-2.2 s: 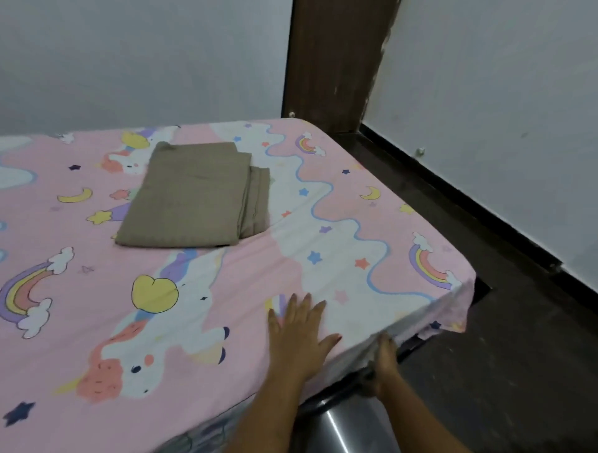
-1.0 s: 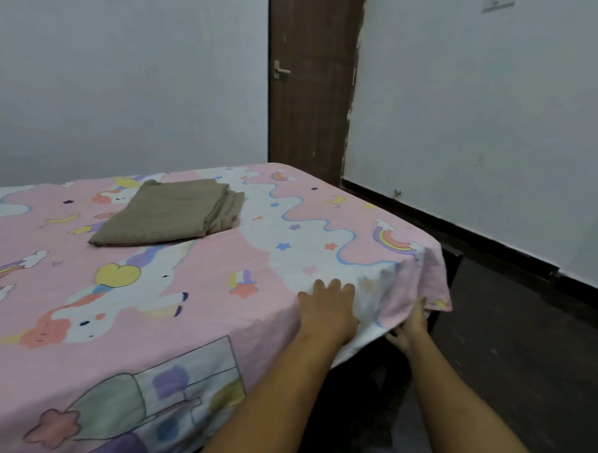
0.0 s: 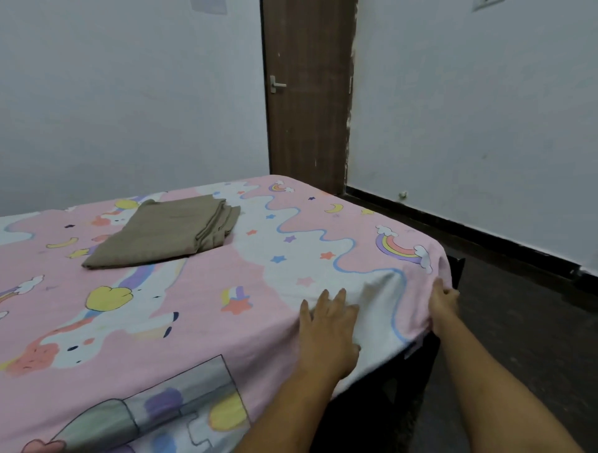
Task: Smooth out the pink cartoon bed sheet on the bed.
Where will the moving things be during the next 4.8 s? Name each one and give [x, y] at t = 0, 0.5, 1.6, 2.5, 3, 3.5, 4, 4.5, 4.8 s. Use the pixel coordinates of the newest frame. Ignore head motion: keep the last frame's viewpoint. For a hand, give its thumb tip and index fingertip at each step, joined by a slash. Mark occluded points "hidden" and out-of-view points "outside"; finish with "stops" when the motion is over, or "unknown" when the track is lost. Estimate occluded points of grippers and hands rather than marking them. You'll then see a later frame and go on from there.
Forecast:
pink cartoon bed sheet: [178, 294] [199, 286] [194, 294] [57, 295] stops
left hand: [357, 336]/[354, 298] [371, 374]/[363, 329] [344, 376]/[356, 333] [291, 296]/[302, 275] [215, 281]/[211, 254] [181, 255]/[175, 237] [212, 67]/[208, 65] [419, 14]/[383, 24] [415, 90]/[380, 99]
right hand: [433, 275]/[435, 290] [438, 278]/[436, 277] [418, 309]/[410, 322] [386, 258]/[403, 233] [230, 266]/[237, 251] [202, 245]/[218, 235] [210, 47]/[224, 69] outside [452, 12]/[418, 39]

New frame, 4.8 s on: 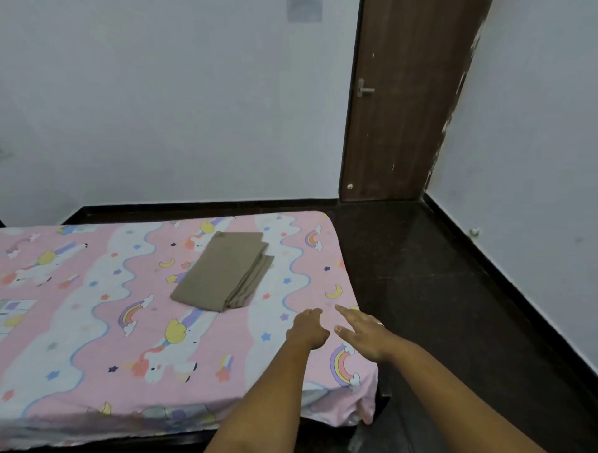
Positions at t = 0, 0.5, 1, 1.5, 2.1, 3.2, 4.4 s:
pink cartoon bed sheet: [159, 318] [159, 318] [159, 318] [221, 321] [212, 330] [210, 310] hidden
left hand: [328, 329]/[319, 307] [339, 327]/[325, 315] [334, 350]/[316, 347] [344, 347]/[320, 356] [339, 338]/[328, 347] [313, 254]/[298, 254] [313, 216]/[305, 230]
right hand: [334, 324]/[334, 303] [376, 299]/[368, 287] [349, 311]/[336, 305] [349, 344]/[337, 341] [334, 295]/[328, 296] [315, 245]/[309, 245] unknown

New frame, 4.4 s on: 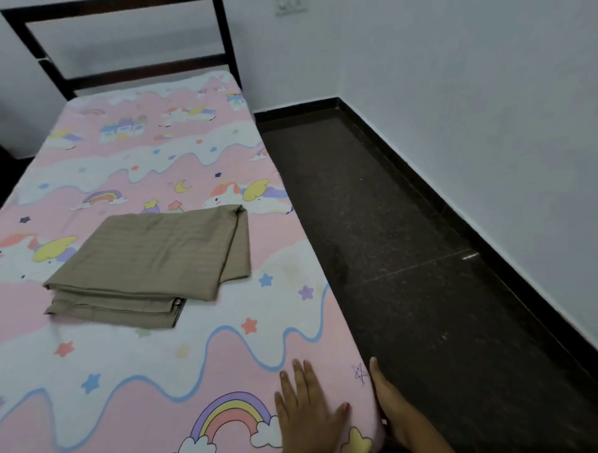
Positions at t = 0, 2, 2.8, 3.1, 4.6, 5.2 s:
pink cartoon bed sheet: hidden [176, 211] [189, 174] [180, 171] [183, 122] [173, 145]
left hand: [348, 393]/[313, 377] [325, 255]/[298, 256] [298, 202]/[276, 201] [280, 191]/[263, 197] [258, 133]/[240, 144] [247, 121]/[223, 122]

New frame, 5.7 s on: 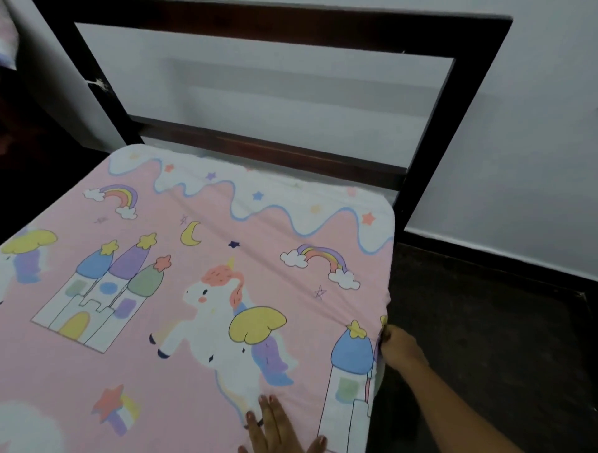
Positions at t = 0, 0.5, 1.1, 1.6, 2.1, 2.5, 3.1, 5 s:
pink cartoon bed sheet: [201, 308] [231, 264] [277, 226] [291, 212] [285, 217] [258, 225] [256, 230] [276, 224]
right hand: [380, 336]/[377, 340] [393, 217]/[393, 218] [388, 225]/[380, 226] [395, 216]/[388, 214] [371, 200]/[367, 208] [371, 205]/[371, 211] [372, 198]/[368, 208] unknown

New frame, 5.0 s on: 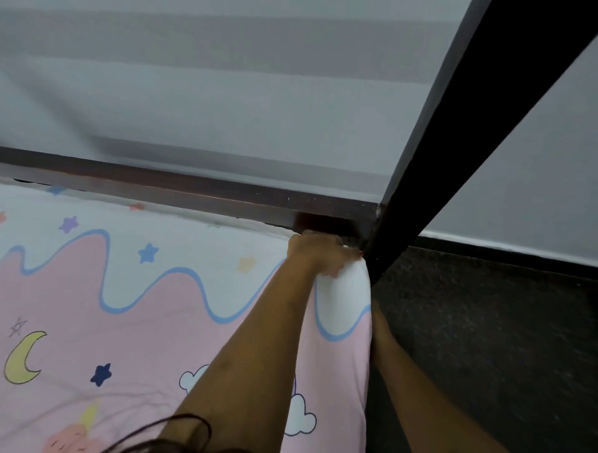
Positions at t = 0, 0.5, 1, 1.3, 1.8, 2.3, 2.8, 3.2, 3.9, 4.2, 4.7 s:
pink cartoon bed sheet: [159, 327] [161, 320] [163, 314] [161, 313] [156, 306] [144, 305] [148, 301] [128, 331] [87, 450] outside outside

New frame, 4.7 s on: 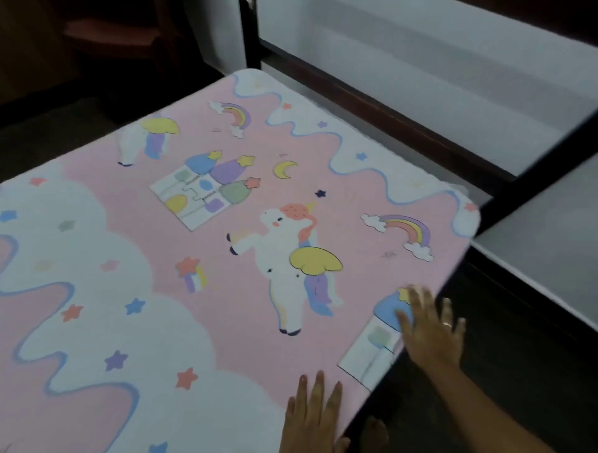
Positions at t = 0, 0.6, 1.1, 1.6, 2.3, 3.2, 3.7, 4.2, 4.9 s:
pink cartoon bed sheet: [206, 271] [220, 260] [230, 252] [204, 274] [74, 392] stops
left hand: [354, 424]/[323, 362] [344, 421]/[318, 361] [389, 367]/[368, 315] [316, 334]/[305, 310] outside outside outside outside outside
right hand: [402, 311]/[413, 291] [348, 348]/[341, 323] [455, 254]/[468, 236] [333, 290]/[332, 270] outside outside outside outside outside

